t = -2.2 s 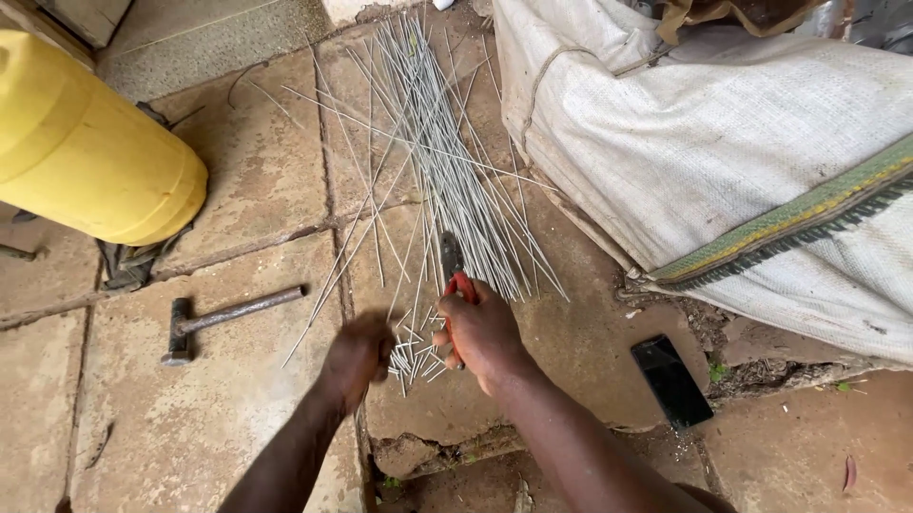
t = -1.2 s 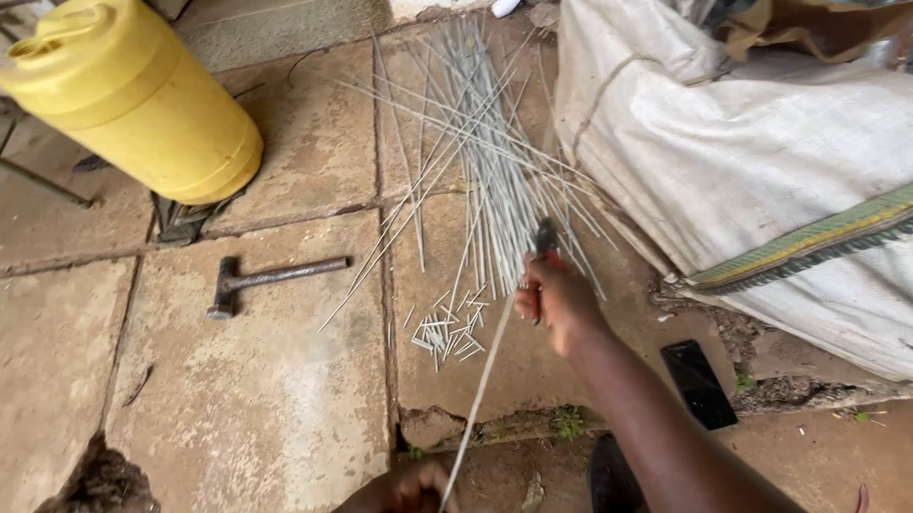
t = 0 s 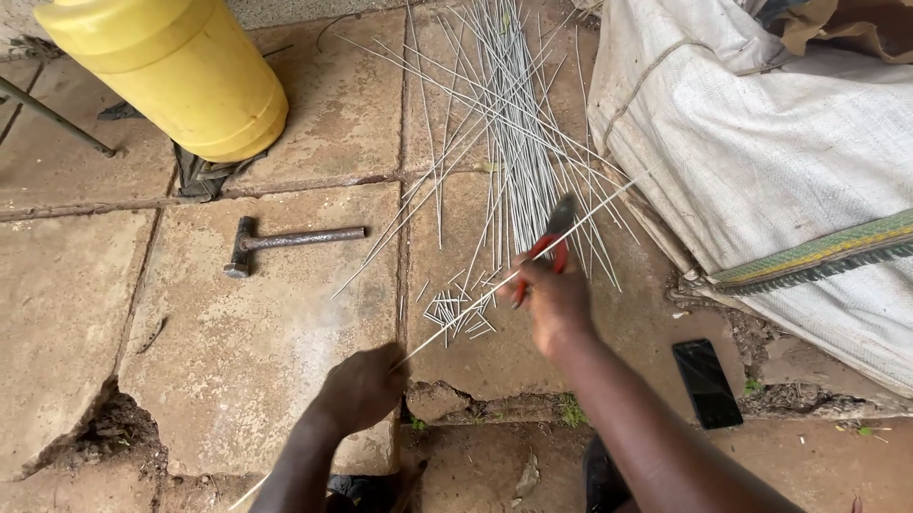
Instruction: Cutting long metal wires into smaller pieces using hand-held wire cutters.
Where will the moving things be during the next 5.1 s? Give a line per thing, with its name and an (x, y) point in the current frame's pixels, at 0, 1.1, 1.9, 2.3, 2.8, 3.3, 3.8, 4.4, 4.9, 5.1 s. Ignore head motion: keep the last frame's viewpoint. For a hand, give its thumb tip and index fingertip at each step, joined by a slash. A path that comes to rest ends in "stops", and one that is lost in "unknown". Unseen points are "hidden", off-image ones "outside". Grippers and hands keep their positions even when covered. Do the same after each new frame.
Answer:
red-handled wire cutters: (551, 242) (488, 295) (486, 308) (482, 301) (473, 308) (480, 314) (457, 326) (473, 322) (472, 332) (464, 326)
long silver metal wire: (445, 328) (190, 482) (250, 498) (260, 505) (243, 477) (219, 481) (220, 488) (247, 473) (265, 475) (233, 473)
left hand: (401, 369)/(397, 383) (392, 335)/(410, 326) (398, 340)/(410, 324) (405, 328)/(419, 313) (402, 316)/(414, 310) (405, 320)/(415, 322) (414, 318)/(429, 320) (426, 317)/(445, 309) (423, 330)/(439, 327) (421, 324)/(436, 315)
right hand: (517, 263)/(528, 253) (495, 335)/(482, 310) (501, 344)/(484, 320) (492, 338)/(477, 309) (484, 349)/(470, 327) (491, 347)/(477, 325) (463, 363)/(454, 339) (465, 353)/(473, 355) (466, 354)/(487, 365) (456, 344)/(469, 372)

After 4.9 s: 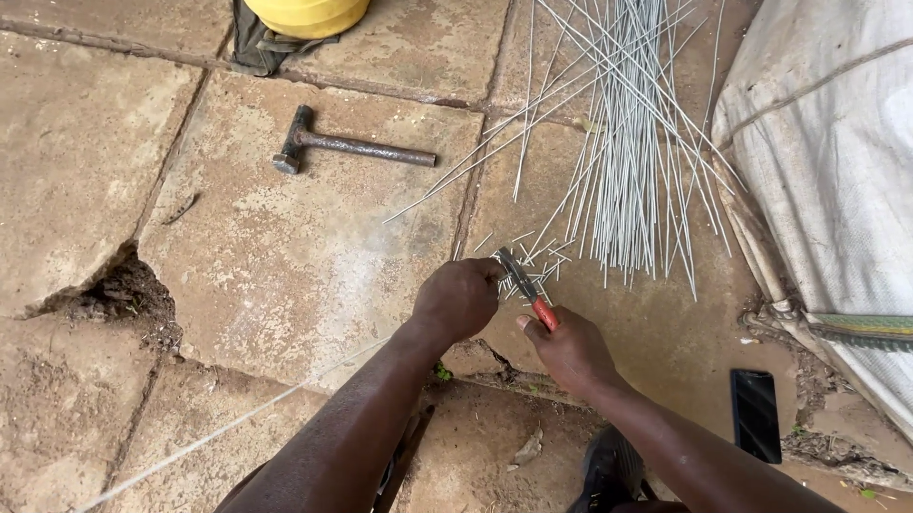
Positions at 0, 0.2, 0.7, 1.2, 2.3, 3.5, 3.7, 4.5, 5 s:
red-handled wire cutters: (534, 298) (534, 291) (537, 308) (532, 302) (522, 284) (531, 286) (539, 285) (546, 284) (529, 277)
long silver metal wire: (297, 388) (270, 380) (287, 396) (256, 353) (272, 359) (242, 339) (274, 358) (320, 372) (305, 352)
left hand: (491, 283)/(505, 284) (498, 277)/(512, 271) (465, 279)/(474, 279) (496, 281)/(511, 278) (489, 262)/(498, 262) (472, 280)/(473, 289) (472, 277)/(470, 279) (498, 282)/(488, 277) (492, 261)/(505, 262)
right hand: (523, 318)/(539, 335) (522, 307)/(525, 339) (531, 325)/(531, 329) (532, 324)/(547, 320) (518, 302)/(514, 303) (536, 315)/(543, 315) (543, 315)/(545, 317) (553, 310)/(542, 301) (531, 303)/(526, 285)

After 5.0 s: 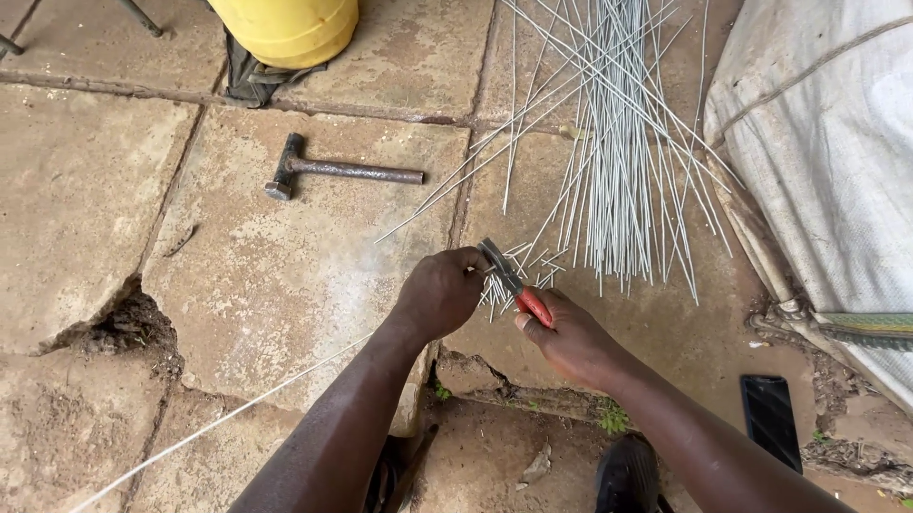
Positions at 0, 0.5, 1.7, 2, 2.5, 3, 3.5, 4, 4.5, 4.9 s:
red-handled wire cutters: (519, 291) (525, 288) (538, 301) (531, 302) (516, 294) (512, 297) (515, 298) (534, 286) (539, 295) (528, 283)
long silver metal wire: (292, 379) (314, 373) (296, 405) (294, 392) (267, 382) (268, 384) (270, 384) (248, 354) (265, 368) (314, 368)
left hand: (478, 277)/(493, 276) (479, 275)/(495, 272) (462, 281)/(474, 273) (471, 288)/(465, 290) (475, 275)/(488, 275) (477, 276)/(487, 279) (474, 278)/(483, 282) (453, 284)/(459, 287) (462, 292)/(461, 297) (460, 273)/(464, 277)
right hand: (522, 317)/(517, 299) (529, 314)/(522, 303) (531, 318)/(529, 329) (531, 321)/(534, 326) (516, 311)/(511, 307) (508, 313)/(506, 313) (505, 321)/(515, 334) (536, 318)/(548, 320) (538, 315)/(540, 318) (529, 303)/(524, 309)

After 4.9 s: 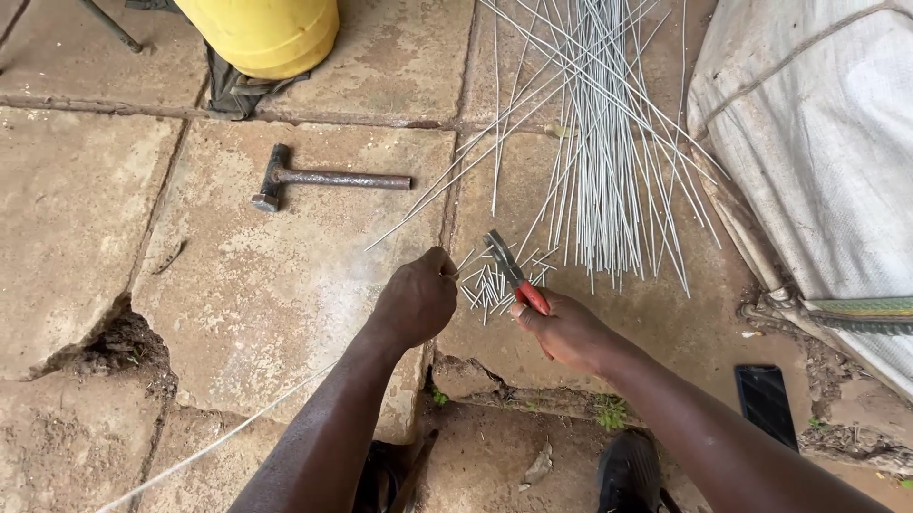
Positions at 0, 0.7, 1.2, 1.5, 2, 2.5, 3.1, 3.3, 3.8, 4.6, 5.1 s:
long silver metal wire: (307, 380) (298, 387) (303, 389) (311, 375) (291, 407) (283, 377) (305, 352) (325, 354) (323, 367) (340, 340) (328, 341)
left hand: (449, 277)/(454, 281) (458, 286)/(470, 284) (461, 286)/(482, 278) (461, 279)/(477, 278) (449, 282)/(445, 288) (456, 288)/(465, 285) (464, 276)/(476, 274) (460, 270)/(473, 267) (469, 276)/(481, 278) (465, 275)/(472, 277) (459, 277)/(471, 281)
right hand: (521, 304)/(517, 310) (509, 308)/(510, 312) (509, 308)/(507, 327) (513, 298)/(523, 323) (520, 307)/(524, 322) (520, 323)/(537, 322) (521, 322)/(532, 326) (514, 303)/(513, 319) (508, 312)/(506, 317) (507, 306)/(518, 314) (509, 302)/(513, 305)

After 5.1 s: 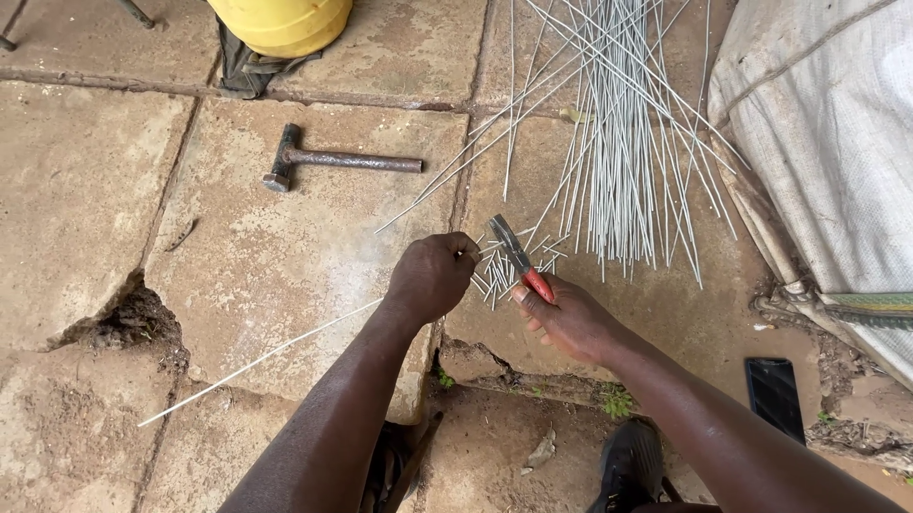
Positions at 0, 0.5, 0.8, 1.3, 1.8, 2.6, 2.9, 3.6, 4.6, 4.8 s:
long silver metal wire: (337, 321) (361, 300) (301, 338) (300, 343) (328, 346) (346, 337) (359, 321) (343, 329) (358, 329) (359, 339)
right hand: (518, 287)/(522, 291) (526, 282)/(531, 301) (517, 294)/(525, 302) (543, 302)/(555, 311) (532, 290)/(533, 304) (510, 299)/(514, 307) (518, 298)/(526, 305) (530, 289)/(526, 296) (511, 297)/(505, 293) (508, 298)/(504, 296)

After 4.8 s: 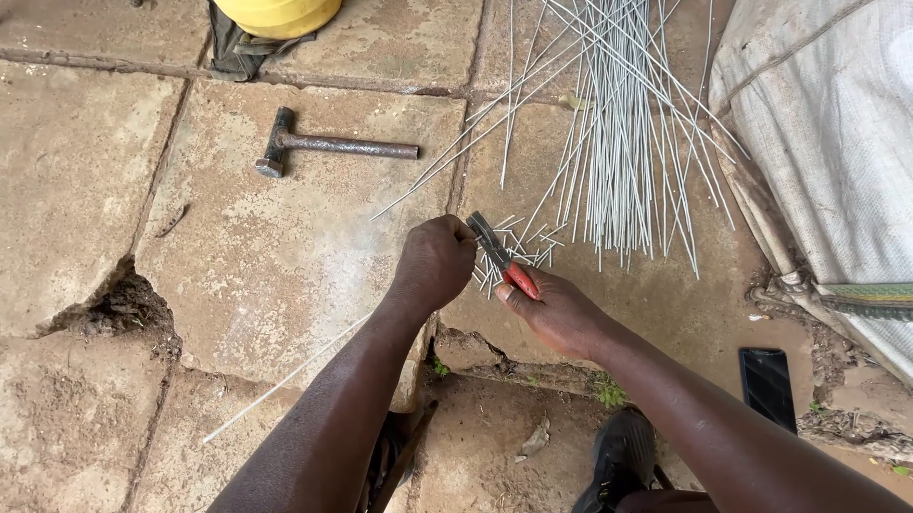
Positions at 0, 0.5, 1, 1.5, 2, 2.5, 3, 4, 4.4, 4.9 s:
red-handled wire cutters: (509, 266) (516, 266) (522, 255) (536, 259) (523, 255) (512, 262) (510, 263) (527, 250) (514, 263) (509, 263)
long silver metal wire: (354, 326) (362, 322) (380, 307) (351, 338) (360, 328) (361, 327) (358, 332) (352, 319) (355, 319) (361, 318)
left hand: (469, 243)/(475, 245) (474, 249)/(480, 251) (473, 241)/(481, 252) (459, 262)/(468, 259) (460, 239)/(461, 247) (474, 244)/(481, 251) (475, 245)/(481, 253) (464, 248)/(464, 247) stops
right hand: (506, 286)/(501, 284) (513, 298)/(521, 298) (510, 284)/(521, 285) (536, 282)/(529, 281) (523, 279)/(518, 265) (507, 290)/(500, 275) (514, 295)/(503, 274) (525, 276)/(530, 288) (518, 282)/(519, 300) (504, 283)/(508, 266)

